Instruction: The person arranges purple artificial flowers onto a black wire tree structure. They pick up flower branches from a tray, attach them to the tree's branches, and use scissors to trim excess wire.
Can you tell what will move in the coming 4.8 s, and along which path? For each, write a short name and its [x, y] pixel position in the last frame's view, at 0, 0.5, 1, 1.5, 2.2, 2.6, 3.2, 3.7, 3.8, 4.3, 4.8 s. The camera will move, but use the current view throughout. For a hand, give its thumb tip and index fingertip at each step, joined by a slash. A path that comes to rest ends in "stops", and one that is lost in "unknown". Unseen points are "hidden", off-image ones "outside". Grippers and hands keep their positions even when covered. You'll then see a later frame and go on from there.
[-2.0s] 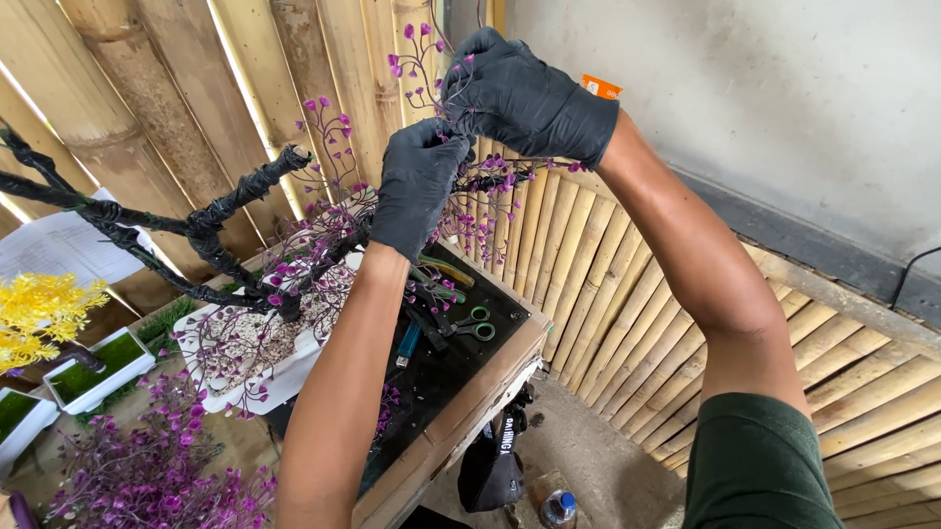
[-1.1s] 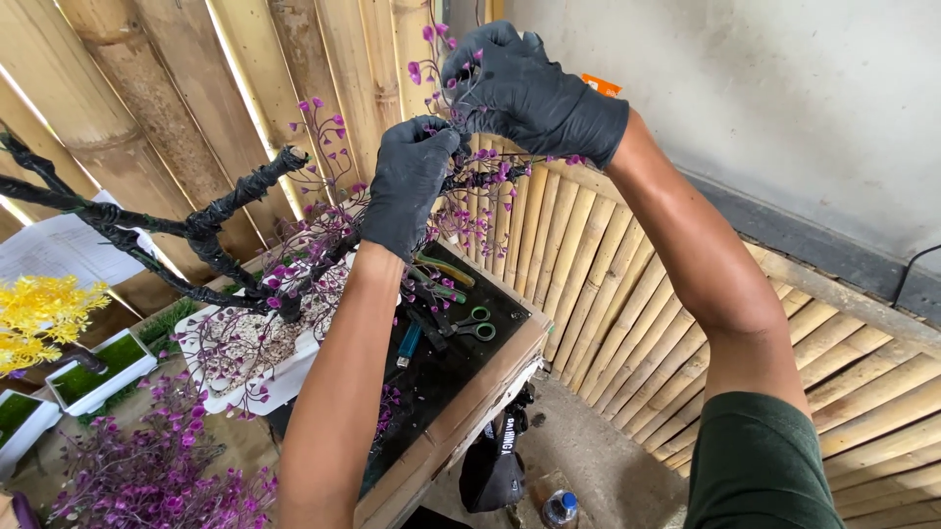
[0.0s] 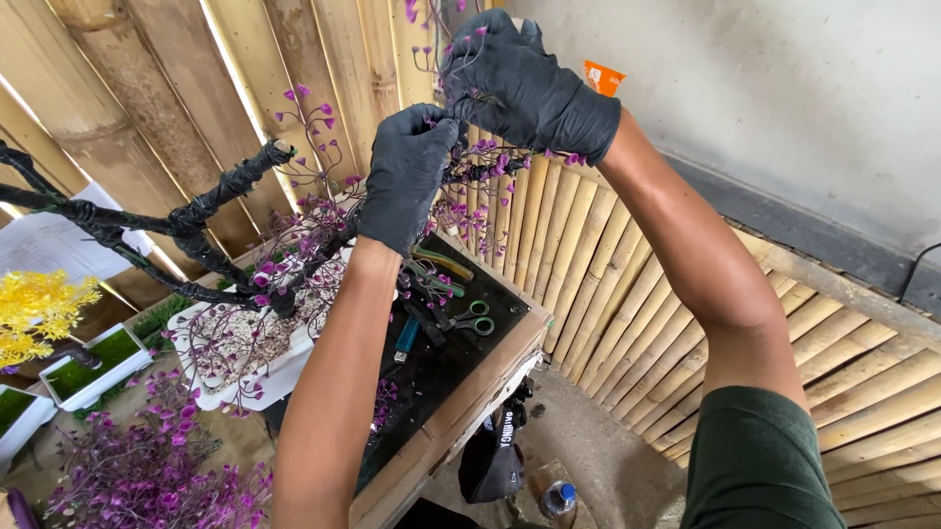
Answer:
purple flower sprig: [445, 44] [435, 45] [440, 47] [456, 57] [458, 59] [462, 61] [475, 59] [461, 46] stops
left hand: [456, 122]/[456, 122] [455, 120]/[456, 125] [455, 120]/[459, 131] [452, 121]/[457, 117] [454, 122]/[461, 121] [456, 125]/[461, 124] [449, 121]/[452, 120] [426, 92]/[409, 70] [425, 84]/[406, 59] [448, 57]/[428, 56] [405, 70]/[409, 63]
right hand: [450, 110]/[441, 98] [449, 106]/[438, 85] [446, 110]/[445, 106] [457, 111]/[448, 96] [452, 109]/[445, 94] [458, 111]/[448, 100] [456, 111]/[447, 98] [513, 31]/[502, 7] [538, 17]/outside [586, 23]/[567, 5] [595, 70]/[581, 46]

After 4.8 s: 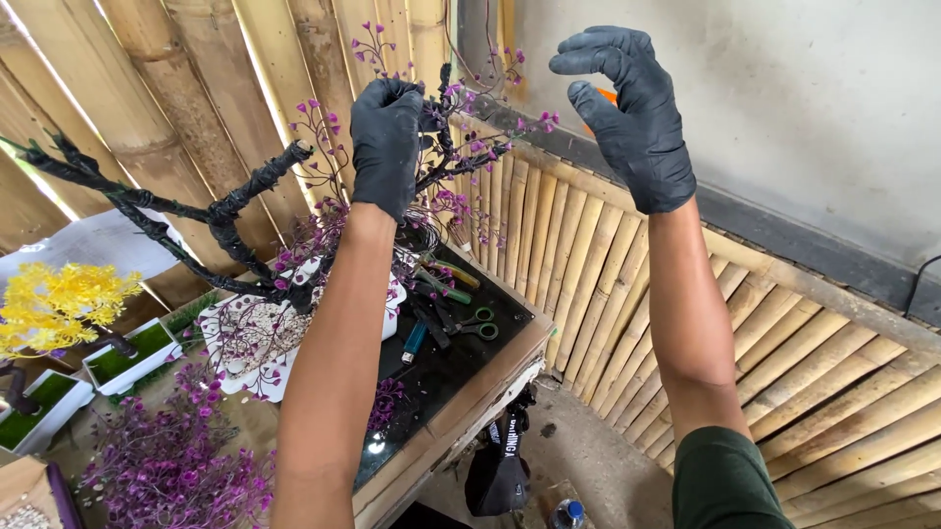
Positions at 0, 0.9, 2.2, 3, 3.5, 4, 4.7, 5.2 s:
purple flower sprig: hidden hidden hidden [337, 409] [403, 370] [504, 309] outside outside
left hand: [418, 89]/[422, 84] [447, 208]/[405, 144] [302, 447]/[299, 406] [290, 445]/[287, 424] [352, 401]/[352, 391] [454, 347]/[450, 347] [454, 162]/[389, 112] [438, 66]/[366, 54]
right hand: [577, 86]/[563, 66] [593, 217]/[595, 193] [343, 396]/[352, 400] [386, 393]/[382, 370] [418, 394]/[411, 376] [470, 334]/[480, 321] [558, 5]/[574, 35] [464, 7]/outside

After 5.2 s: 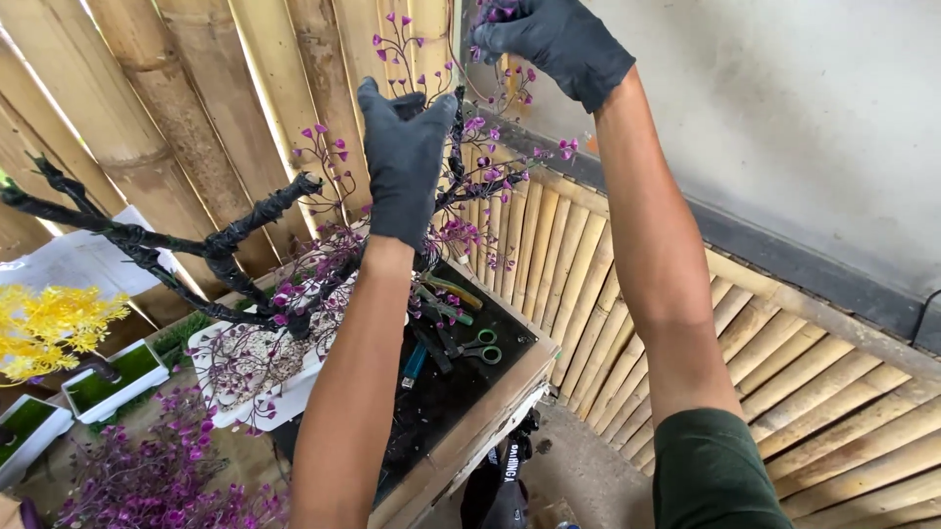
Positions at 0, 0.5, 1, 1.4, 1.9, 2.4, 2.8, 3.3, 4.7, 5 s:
purple flower sprig: [493, 18] [488, 22] [483, 22] [475, 36] [474, 31] [473, 20] [474, 27] [484, 38] [484, 55] [481, 60]
left hand: [449, 93]/[372, 78] [457, 86]/[417, 56] [462, 83]/[425, 52] [464, 83]/[430, 54] [473, 71]/[437, 48] [466, 76]/[436, 54] [459, 74]/[432, 57] [465, 77]/[441, 60] [483, 80]/[460, 77] [483, 84]/[459, 76]
right hand: [479, 34]/[474, 21] [479, 33]/[476, 4] [476, 36]/[471, 16] [486, 42]/[475, 19] [474, 45]/[469, 21] [459, 46]/[468, 55] [462, 44]/[493, 60] [470, 59]/[481, 66] [482, 68]/[498, 79] [492, 73]/[513, 75]

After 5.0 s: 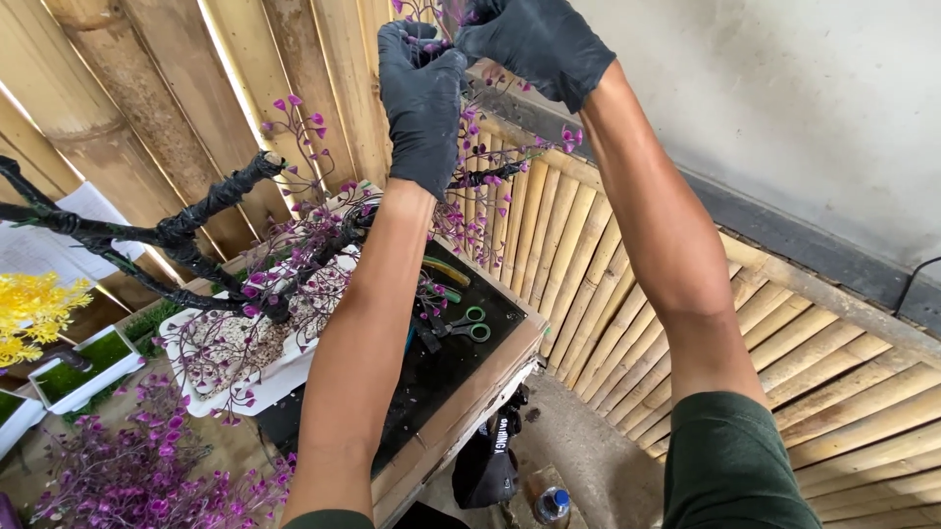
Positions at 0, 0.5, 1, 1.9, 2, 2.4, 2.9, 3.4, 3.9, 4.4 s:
purple flower sprig: [456, 18] [462, 11] [464, 15] [459, 20] [456, 23] [452, 21] [455, 9] [472, 7] [472, 11] [470, 17]
right hand: [469, 33]/[492, 35] [464, 30]/[490, 31] [466, 37]/[474, 36] [463, 37]/[465, 39] [463, 35]/[473, 40] [458, 36]/[462, 22] [458, 16]/outside [454, 14]/[460, 24] [459, 22]/[458, 32] [460, 23]/[457, 24]

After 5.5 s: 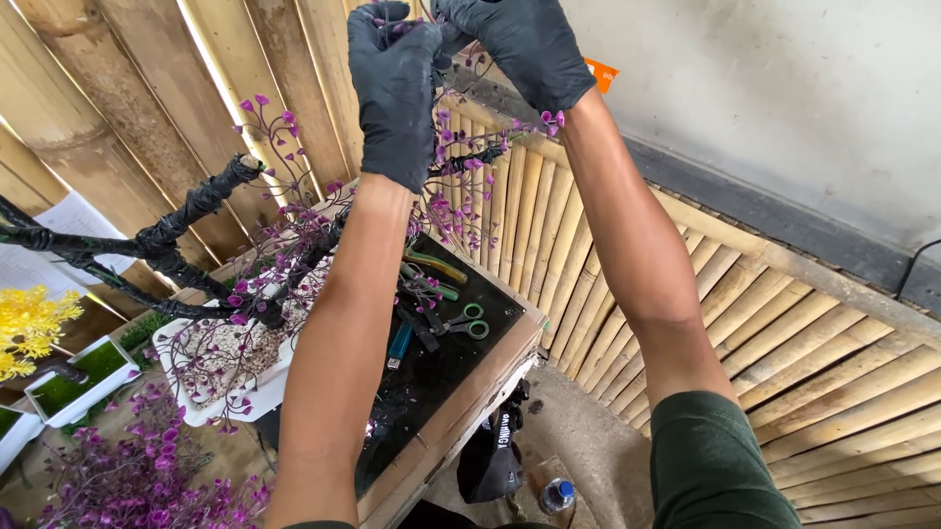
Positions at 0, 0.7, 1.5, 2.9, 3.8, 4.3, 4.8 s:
purple flower sprig: [429, 15] [425, 14] [429, 24] [428, 10] [428, 10] outside outside
left hand: [433, 23]/[405, 16] [433, 31]/outside [434, 32]/outside [428, 364]/[369, 202] [409, 178]/[377, 132] [435, 67]/[416, 91] [440, 33]/[432, 31]
right hand: [456, 27]/[448, 20] [445, 3]/[449, 2] [470, 13]/[464, 22] [709, 18]/[698, 26] outside [430, 13]/[434, 13] [435, 18]/[433, 9]

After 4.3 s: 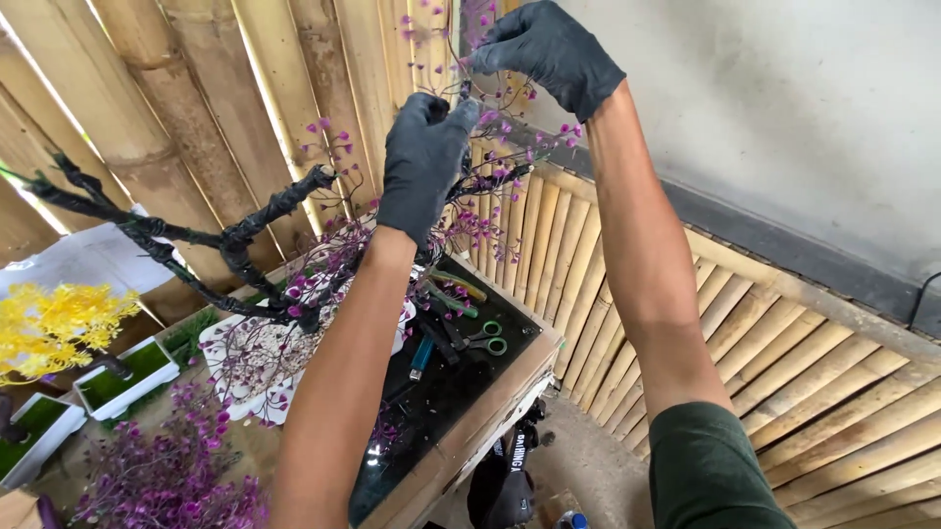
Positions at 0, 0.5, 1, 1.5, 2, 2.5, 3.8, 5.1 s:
purple flower sprig: hidden hidden hidden hidden hidden hidden [365, 452] [526, 370]
left hand: [472, 101]/[454, 121] [477, 74]/[470, 73] [468, 70]/[470, 70] [458, 62]/[457, 65] [460, 156]/[368, 103] [287, 514]/[299, 475] [325, 462]/[321, 420] [469, 394]/[465, 380]
right hand: [470, 58]/[473, 58] [474, 62]/[472, 55] [472, 61]/[468, 58] [480, 57]/[473, 47] [553, 62]/[538, 42] [470, 418]/[453, 414] [381, 441]/[374, 428] [493, 380]/[482, 373]

